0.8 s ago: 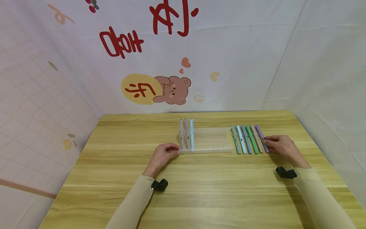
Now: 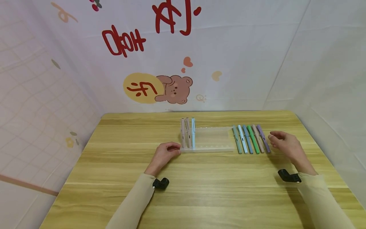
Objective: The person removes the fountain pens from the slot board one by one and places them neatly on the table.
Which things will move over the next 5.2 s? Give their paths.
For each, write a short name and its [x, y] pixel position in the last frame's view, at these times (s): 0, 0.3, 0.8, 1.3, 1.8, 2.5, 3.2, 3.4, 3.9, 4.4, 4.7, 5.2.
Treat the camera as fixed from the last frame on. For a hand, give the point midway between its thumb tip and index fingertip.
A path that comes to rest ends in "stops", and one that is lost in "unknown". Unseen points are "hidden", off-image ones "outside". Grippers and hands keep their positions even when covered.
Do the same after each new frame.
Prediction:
light blue fountain pen: [193, 133] [193, 133] [193, 133] [193, 133] [193, 133] [193, 133] [193, 133] [193, 133] [194, 132] [196, 130] [200, 128] [208, 125]
right hand: [271, 135] [264, 130] [243, 130] [228, 133] [213, 135] [199, 137] [194, 137] [193, 137] [194, 137] [197, 134] [199, 133] [207, 131]

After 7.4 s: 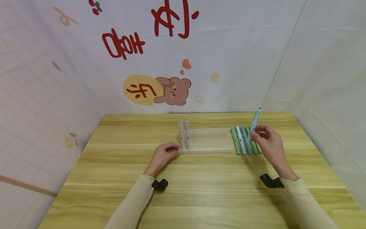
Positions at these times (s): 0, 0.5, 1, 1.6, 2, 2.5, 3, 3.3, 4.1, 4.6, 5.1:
light blue fountain pen: [254, 124] [265, 125] [270, 127] [273, 129] [273, 131] [273, 134] [271, 137] [271, 138] [268, 139] stops
right hand: [254, 131] [264, 132] [271, 133] [275, 134] [274, 136] [274, 138] [272, 140] stops

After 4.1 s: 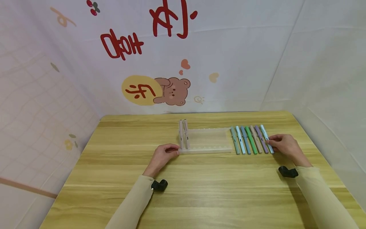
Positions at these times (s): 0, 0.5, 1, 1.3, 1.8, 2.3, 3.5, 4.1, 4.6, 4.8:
right hand: [269, 141] [269, 141] [271, 141] [275, 140] [267, 133] [245, 135] [203, 142] [194, 141] [190, 140] [188, 140]

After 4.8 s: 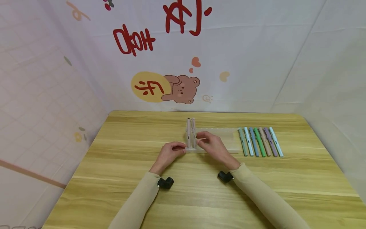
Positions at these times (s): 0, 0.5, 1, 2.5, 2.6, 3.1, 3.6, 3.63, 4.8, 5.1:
beige fountain pen: [194, 133] [194, 133] [196, 132] [219, 127] [221, 127] [235, 129] [245, 129] [245, 129] [276, 127] [281, 128]
right hand: [196, 139] [195, 140] [196, 140] [218, 135] [220, 135] [233, 137] [244, 137] [245, 137] [274, 136] [279, 137]

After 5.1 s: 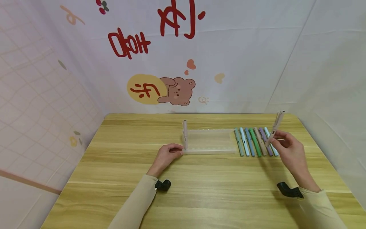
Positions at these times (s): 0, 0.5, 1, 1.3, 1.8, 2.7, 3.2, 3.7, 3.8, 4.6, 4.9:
beige fountain pen: [275, 128] [285, 129] [289, 131] [292, 133] [285, 136] [280, 141] stops
right hand: [274, 137] [282, 138] [288, 139] [290, 140] [287, 142] [284, 145] stops

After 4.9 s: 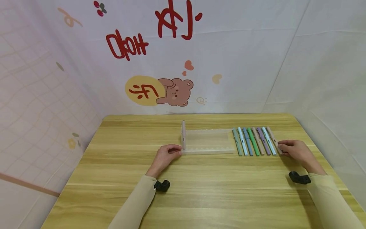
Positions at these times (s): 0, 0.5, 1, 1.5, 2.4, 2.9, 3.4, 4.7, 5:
right hand: [281, 145] [283, 146] [279, 138] [258, 137] [222, 142] [207, 144] [195, 144] [184, 141] [184, 139]

